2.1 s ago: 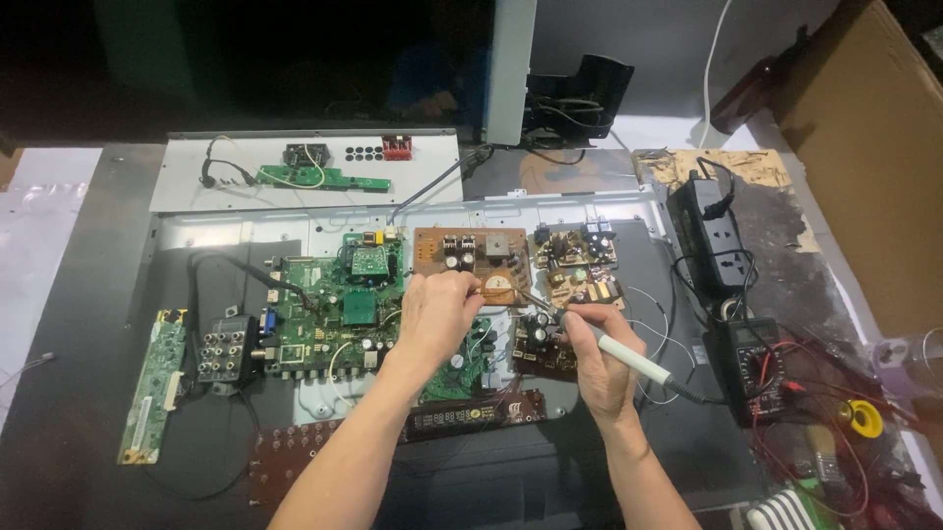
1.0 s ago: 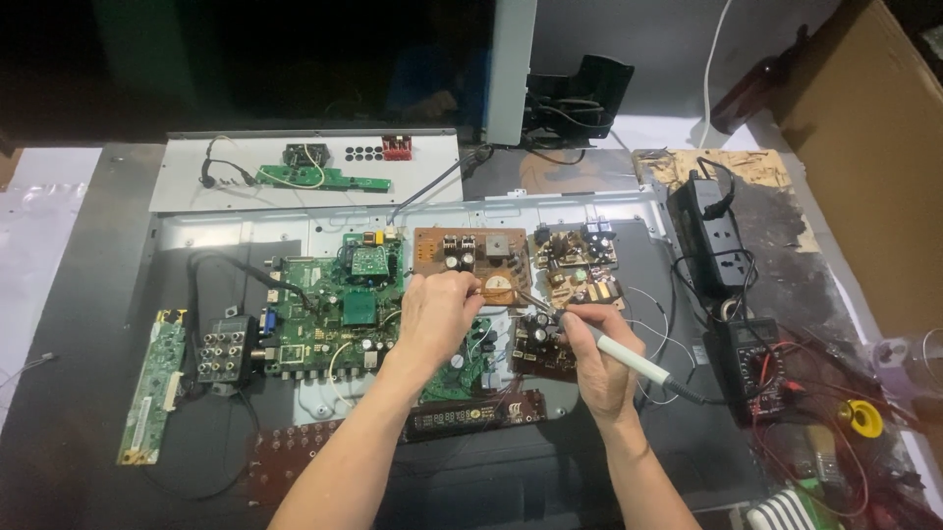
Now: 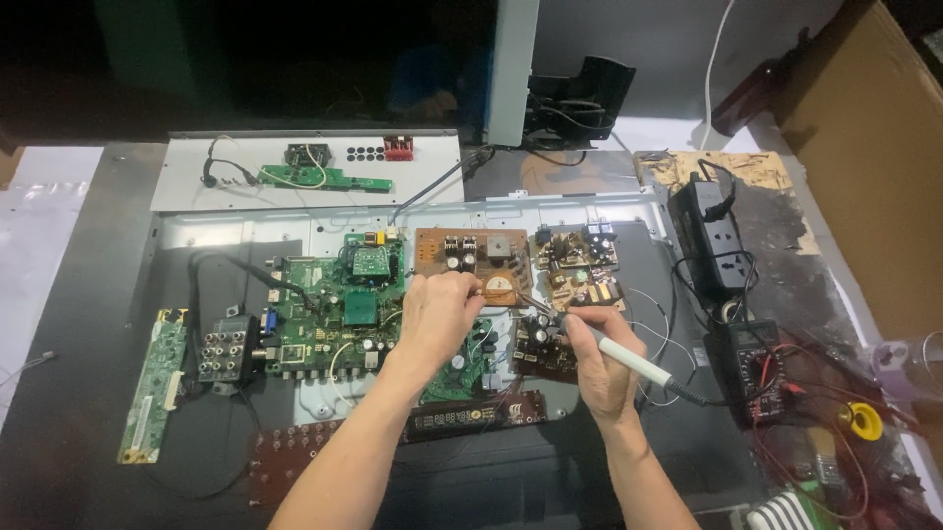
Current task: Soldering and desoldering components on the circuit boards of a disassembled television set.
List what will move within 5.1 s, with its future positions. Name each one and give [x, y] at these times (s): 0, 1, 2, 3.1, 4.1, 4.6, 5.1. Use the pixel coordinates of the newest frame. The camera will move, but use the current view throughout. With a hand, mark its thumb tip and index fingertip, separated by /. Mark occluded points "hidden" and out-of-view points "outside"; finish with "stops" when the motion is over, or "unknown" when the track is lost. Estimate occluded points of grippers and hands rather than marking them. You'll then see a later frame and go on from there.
white-handled soldering iron: [604, 343] [589, 335] [520, 322] [593, 338] stops
thin solder wire: [492, 291] [478, 288] [413, 291] [483, 288] stops
left hand: [480, 297]/[479, 291] [465, 297]/[463, 287] [396, 310]/[395, 295] [469, 296]/[468, 286] [471, 297]/[472, 291] stops
right hand: [569, 314]/[568, 310] [555, 310]/[555, 305] [483, 301]/[483, 298] [558, 308]/[558, 305] stops

